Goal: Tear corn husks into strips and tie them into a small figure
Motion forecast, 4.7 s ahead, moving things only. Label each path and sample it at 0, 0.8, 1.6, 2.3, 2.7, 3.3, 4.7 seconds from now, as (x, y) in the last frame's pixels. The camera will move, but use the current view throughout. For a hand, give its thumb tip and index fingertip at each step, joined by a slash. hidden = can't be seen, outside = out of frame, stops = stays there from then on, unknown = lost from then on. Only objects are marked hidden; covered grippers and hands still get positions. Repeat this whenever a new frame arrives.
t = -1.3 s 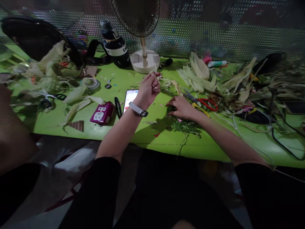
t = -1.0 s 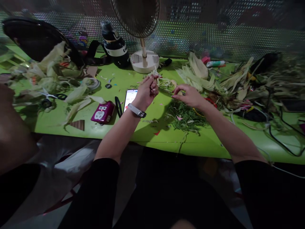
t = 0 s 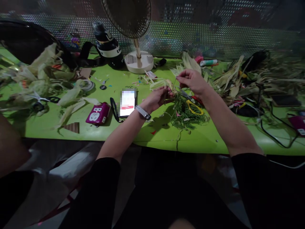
small pale corn husk figure: (161, 85) (161, 84) (157, 82) (156, 84) (156, 84) (160, 81) (169, 91)
red and yellow handled scissors: (193, 105) (193, 105) (196, 99) (194, 107) (185, 108) (193, 108) (198, 105)
thin green tying strip: (175, 85) (177, 90) (162, 89) (162, 91) (160, 89) (164, 87) (169, 97)
left hand: (169, 87)/(169, 91) (165, 86)/(162, 91) (155, 77)/(156, 81) (154, 82)/(154, 86) (153, 83)/(155, 86) (161, 79)/(163, 84) (169, 94)/(171, 98)
right hand: (172, 79)/(179, 78) (187, 88)/(188, 88) (200, 100)/(202, 102) (200, 101)/(197, 124) (186, 103)/(188, 122) (195, 111)/(199, 110) (174, 96)/(177, 102)

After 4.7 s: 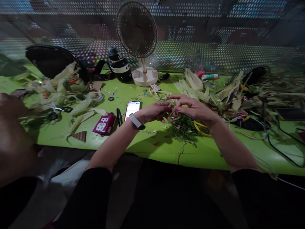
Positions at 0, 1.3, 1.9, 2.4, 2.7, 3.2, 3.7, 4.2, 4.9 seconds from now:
small pale corn husk figure: (173, 105) (172, 113) (173, 113) (175, 104) (173, 100) (174, 101) (177, 105) (172, 104) (170, 103)
thin green tying strip: (172, 110) (172, 117) (172, 117) (179, 106) hidden hidden hidden hidden hidden
left hand: (172, 107)/(174, 110) (173, 119)/(173, 123) (173, 121)/(172, 126) (171, 108)/(174, 107) (171, 105)/(173, 105) (172, 107)/(171, 108) (177, 111)/(174, 112) (170, 109)/(170, 109) (167, 108)/(169, 107)
right hand: (176, 110)/(180, 115) (175, 117)/(178, 118) (171, 112)/(176, 115) (178, 99)/(179, 103) (169, 107)/(171, 104) (168, 108)/(168, 103) (172, 107)/(172, 110) (170, 113)/(172, 110) (171, 112)/(173, 108)

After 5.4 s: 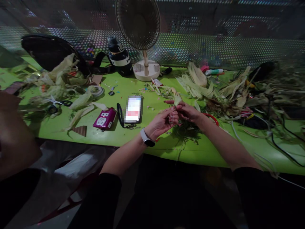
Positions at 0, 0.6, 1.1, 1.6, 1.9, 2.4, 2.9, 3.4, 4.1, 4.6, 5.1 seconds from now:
left hand: (175, 109)/(174, 109) (176, 110)/(176, 110) (169, 109)/(171, 109) (173, 107)/(171, 112) (172, 112)/(176, 115) (174, 117)/(179, 117) (170, 119)/(177, 120) (171, 121)/(178, 122) (168, 107)/(168, 107) (168, 104)/(167, 106) (170, 114)/(174, 113)
right hand: (173, 108)/(165, 106) (174, 109)/(175, 110) (171, 110)/(172, 111) (177, 111)/(174, 111) (178, 105)/(173, 106) (174, 105)/(173, 106) (172, 108)/(172, 109) (172, 108)/(173, 109) (174, 107)/(174, 108) (171, 111)/(174, 115) (175, 107)/(171, 108)

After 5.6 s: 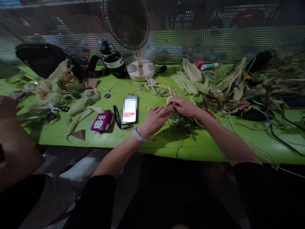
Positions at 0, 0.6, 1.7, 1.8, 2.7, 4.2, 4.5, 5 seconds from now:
left hand: (166, 116)/(174, 115) (170, 118)/(174, 117) (164, 104)/(164, 105) (166, 105)/(166, 106) (174, 112)/(172, 108) (173, 112)/(170, 111) (170, 107)/(168, 108) (173, 113)/(170, 112)
right hand: (170, 106)/(168, 109) (165, 110)/(168, 110) (166, 106)/(165, 107) (166, 104)/(164, 106) (170, 98)/(169, 99) (169, 102)/(168, 104) (169, 102)/(169, 104) (168, 106)/(169, 107)

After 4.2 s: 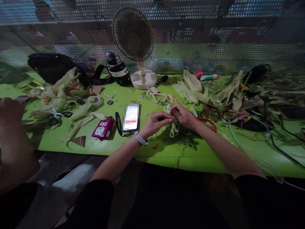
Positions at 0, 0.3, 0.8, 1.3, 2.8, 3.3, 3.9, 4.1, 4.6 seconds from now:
right hand: (171, 111)/(170, 112) (170, 111)/(171, 112) (169, 114)/(171, 115) (174, 118)/(171, 116) (175, 122)/(173, 121) (175, 123)/(172, 123) (176, 125)/(168, 116) (176, 123)/(171, 117) (174, 124)/(172, 114)

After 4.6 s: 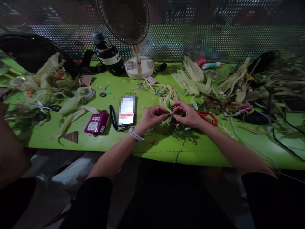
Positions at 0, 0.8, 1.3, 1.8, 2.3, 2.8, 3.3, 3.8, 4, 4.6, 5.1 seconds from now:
left hand: (171, 116)/(169, 114) (166, 119)/(171, 116) (164, 117)/(172, 116) (163, 117)/(171, 115) (164, 115)/(169, 113) (163, 115)/(168, 113) (164, 115)/(168, 113) (164, 115)/(170, 113) (164, 114)/(167, 111) (163, 116)/(168, 112) (166, 117)/(170, 114)
right hand: (173, 118)/(171, 108) (171, 116)/(168, 114) (171, 116)/(166, 113) (171, 113)/(170, 112) (171, 116)/(167, 113) (170, 114)/(168, 113) (170, 114)/(168, 114) (172, 114)/(170, 112) (171, 116)/(169, 112) (172, 116)/(167, 116) (173, 109)/(173, 113)

